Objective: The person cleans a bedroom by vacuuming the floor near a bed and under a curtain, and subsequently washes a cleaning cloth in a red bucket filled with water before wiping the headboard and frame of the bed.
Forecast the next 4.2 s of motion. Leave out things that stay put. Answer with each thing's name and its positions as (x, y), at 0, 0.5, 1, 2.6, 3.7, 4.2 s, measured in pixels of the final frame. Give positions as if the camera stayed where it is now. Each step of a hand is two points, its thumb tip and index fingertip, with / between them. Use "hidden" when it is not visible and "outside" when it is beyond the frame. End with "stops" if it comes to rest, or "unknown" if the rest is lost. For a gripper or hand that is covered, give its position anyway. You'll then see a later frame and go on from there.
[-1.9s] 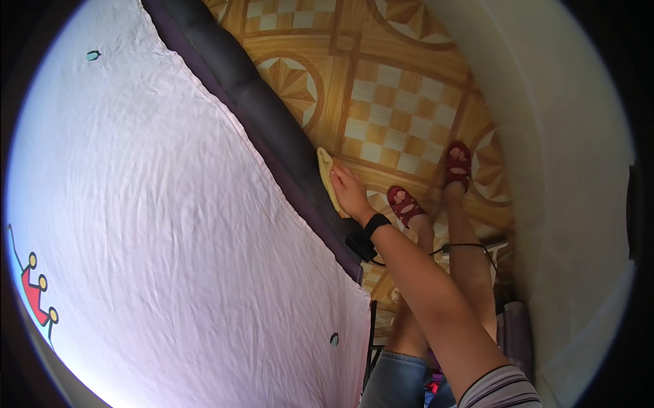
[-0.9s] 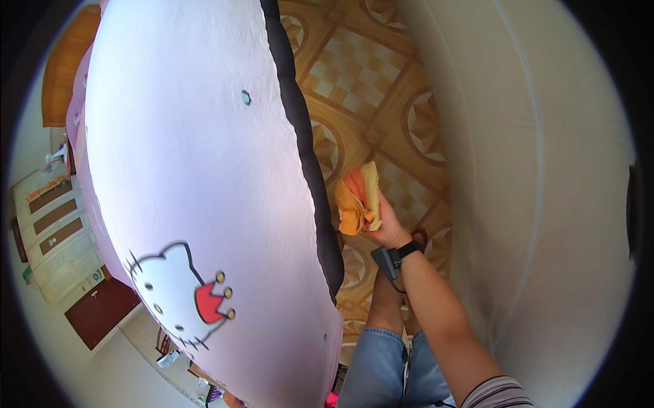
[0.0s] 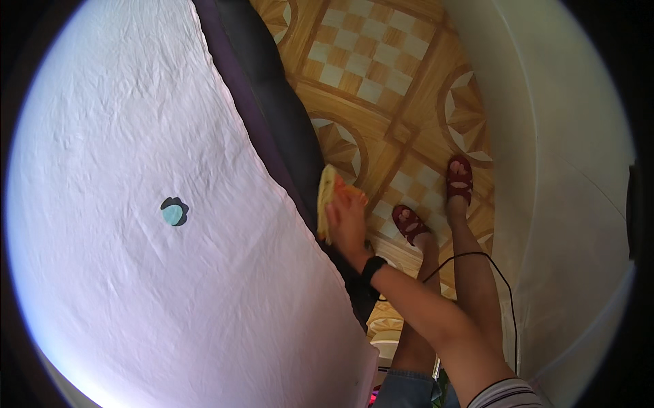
yellow-orange cleaning cloth: (330, 200) (350, 221) (306, 169) (293, 90) (242, 86) (354, 306)
right hand: (327, 204)/(333, 190) (357, 232)/(357, 234) (309, 170)/(311, 143) (283, 77)/(277, 65) (248, 129)/(252, 109) (359, 322)/(361, 303)

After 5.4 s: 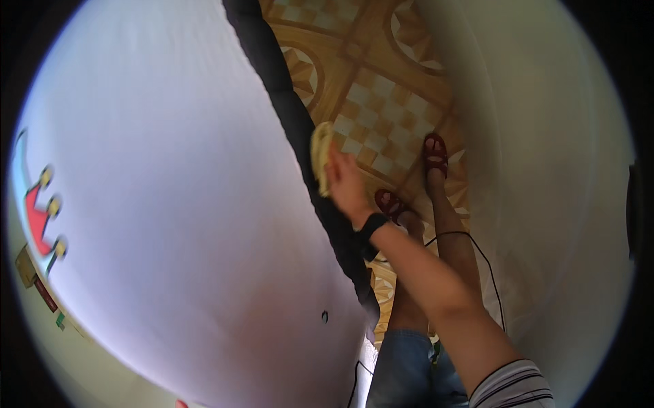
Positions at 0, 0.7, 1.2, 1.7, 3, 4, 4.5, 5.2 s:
yellow-orange cleaning cloth: (323, 156) (349, 233) (332, 183) (286, 104) (319, 145) (286, 86) (343, 195) (316, 164)
left hand: outside outside outside outside outside outside outside (248, 407)/(213, 395)
right hand: (321, 179)/(322, 162) (354, 232)/(353, 235) (336, 156)/(327, 165) (295, 140)/(289, 123) (320, 129)/(322, 118) (288, 93)/(296, 84) (345, 186)/(345, 187) (327, 176)/(320, 158)

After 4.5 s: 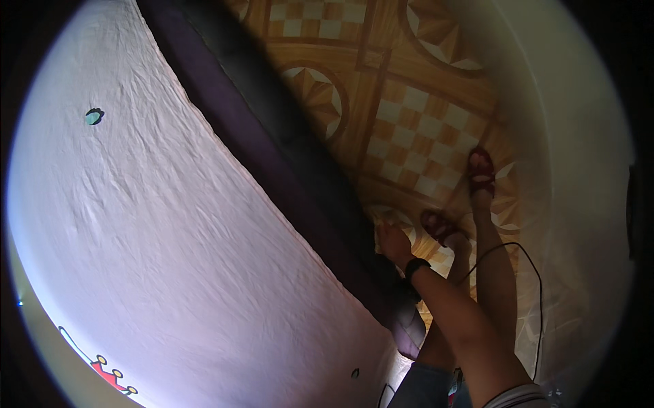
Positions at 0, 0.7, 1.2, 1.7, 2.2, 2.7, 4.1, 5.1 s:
yellow-orange cleaning cloth: (378, 231) (345, 210) (326, 84) (230, 64) (312, 150) (251, 50) (272, 56) outside
left hand: outside outside outside (78, 358)/(102, 362) (88, 369)/(95, 374) (77, 342)/(85, 350) unknown
right hand: (379, 222)/(381, 220) (358, 221)/(349, 202) (323, 87)/(325, 81) (228, 65)/(226, 52) (318, 158)/(316, 145) (256, 57)/(266, 50) (277, 56)/(273, 56) outside

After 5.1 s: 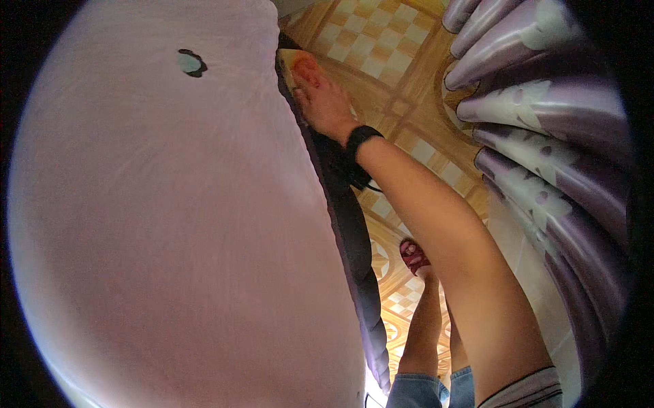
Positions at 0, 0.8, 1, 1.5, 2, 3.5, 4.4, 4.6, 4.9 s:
yellow-orange cleaning cloth: (297, 69) (373, 245) (355, 171) (369, 257) (366, 268) (389, 346) (387, 358) (394, 362) (386, 344)
right hand: (297, 93)/(297, 76) (375, 227)/(374, 223) (359, 179)/(356, 181) (369, 235)/(371, 223) (367, 294)/(365, 281) (393, 343)/(391, 333) (390, 358)/(392, 356) (394, 361)/(395, 356) (386, 350)/(386, 342)

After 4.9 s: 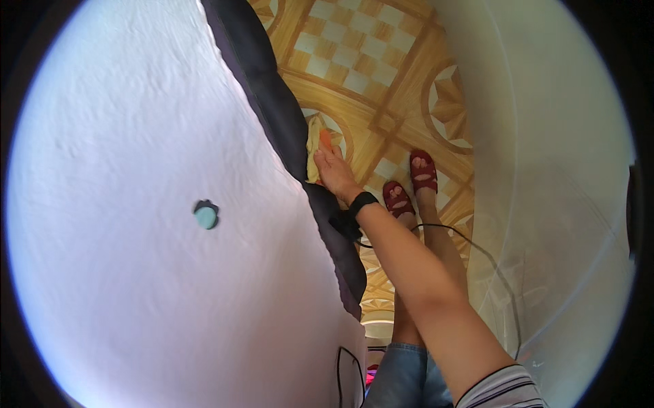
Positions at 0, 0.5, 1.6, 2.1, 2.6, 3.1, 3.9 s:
yellow-orange cleaning cloth: (318, 145) (374, 270) (336, 214) (384, 289) outside hidden outside
right hand: (319, 154)/(321, 149) (373, 267)/(376, 262) (337, 239)/(333, 221) (383, 286)/(381, 272) outside unknown

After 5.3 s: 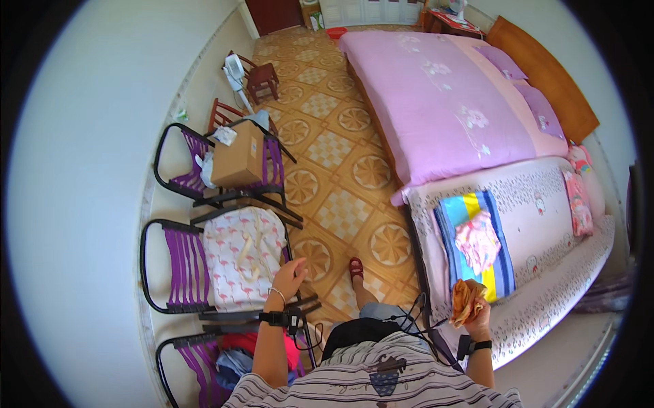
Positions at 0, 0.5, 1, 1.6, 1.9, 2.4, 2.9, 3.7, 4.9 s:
yellow-orange cleaning cloth: (467, 302) (369, 129) (366, 83) (330, 43) (326, 35) (341, 24) (331, 12) (336, 3) (342, 39)
left hand: (306, 282)/(304, 270) (241, 230)/(237, 226) (271, 95)/(271, 92) (264, 80)/(262, 81) (269, 60)/(269, 60) (289, 33)/(290, 34) (286, 27)/(286, 28) (320, 6)/(322, 8) (343, 36)/(345, 38)
right hand: (480, 301)/(470, 291) (375, 126)/(366, 129) (370, 80)/(366, 83) (331, 39)/(331, 40) (328, 32)/(328, 32) (342, 21)/(343, 21) (334, 10)/(334, 11) (338, 2)/(337, 4) (346, 41)/(346, 41)

